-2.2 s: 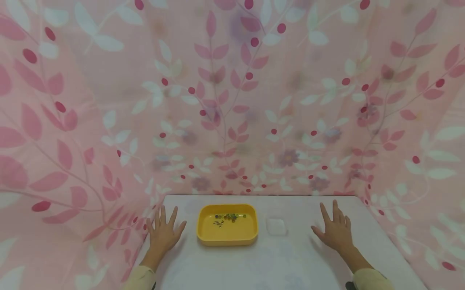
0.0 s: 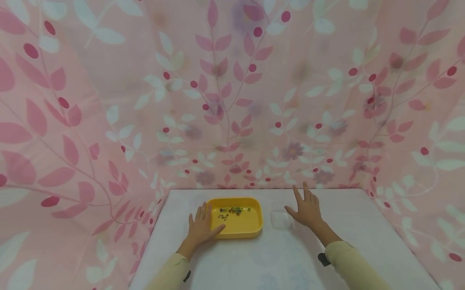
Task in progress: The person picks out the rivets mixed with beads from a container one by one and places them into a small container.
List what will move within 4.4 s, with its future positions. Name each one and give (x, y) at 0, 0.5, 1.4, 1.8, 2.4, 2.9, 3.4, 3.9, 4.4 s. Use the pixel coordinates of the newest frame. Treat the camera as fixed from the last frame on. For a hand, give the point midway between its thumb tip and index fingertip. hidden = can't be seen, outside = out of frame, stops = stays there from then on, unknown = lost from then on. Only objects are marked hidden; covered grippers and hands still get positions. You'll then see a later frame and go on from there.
right hand: (289, 198) (264, 199) (243, 205) (241, 205) (237, 208) (233, 209) (228, 212) (225, 220) (222, 222)

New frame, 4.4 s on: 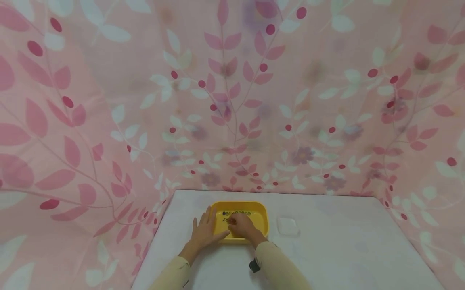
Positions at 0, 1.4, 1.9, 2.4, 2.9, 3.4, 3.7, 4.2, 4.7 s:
small metal rivet: hidden hidden hidden (229, 220) (230, 220) (233, 220) (234, 220) (235, 218) (240, 217)
right hand: (227, 226) (230, 229) (228, 228) (227, 223) (228, 222) (232, 221) (232, 221) (234, 219) (238, 218)

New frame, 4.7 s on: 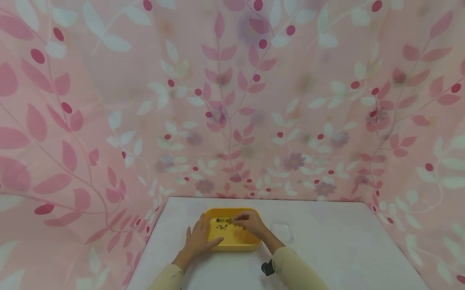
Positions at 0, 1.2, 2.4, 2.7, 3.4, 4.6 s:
small metal rivet: (234, 222) (258, 211) (284, 219) (285, 221) stops
right hand: (232, 223) (256, 212) (284, 219) (284, 222) stops

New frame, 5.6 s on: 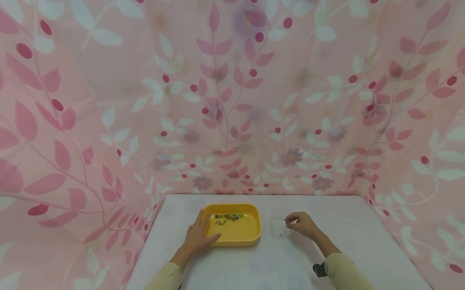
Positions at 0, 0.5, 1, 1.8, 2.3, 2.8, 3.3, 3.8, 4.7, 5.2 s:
right hand: (285, 225) (285, 222) (284, 206) (283, 214) (269, 213) (254, 214) (245, 215) (239, 217) (234, 217) (230, 215)

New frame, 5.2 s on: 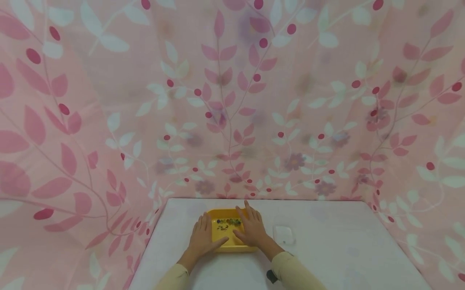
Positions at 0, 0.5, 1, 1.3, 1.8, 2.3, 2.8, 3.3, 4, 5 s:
right hand: (233, 220) (228, 220) (227, 217) (226, 221) (224, 228) (223, 229) (223, 230) stops

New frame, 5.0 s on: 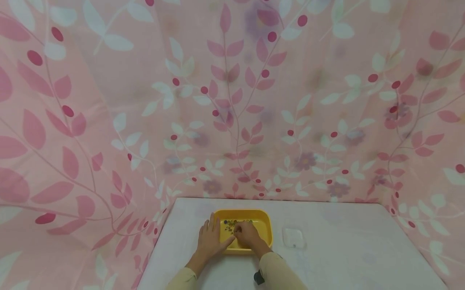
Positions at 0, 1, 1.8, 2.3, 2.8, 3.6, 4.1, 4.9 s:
small metal rivet: (235, 233) (235, 228) (237, 226) (241, 227) (250, 222) (266, 218) (278, 216) (300, 219)
right hand: (233, 235) (233, 229) (234, 227) (239, 229) (247, 224) (264, 219) (277, 218) (298, 219)

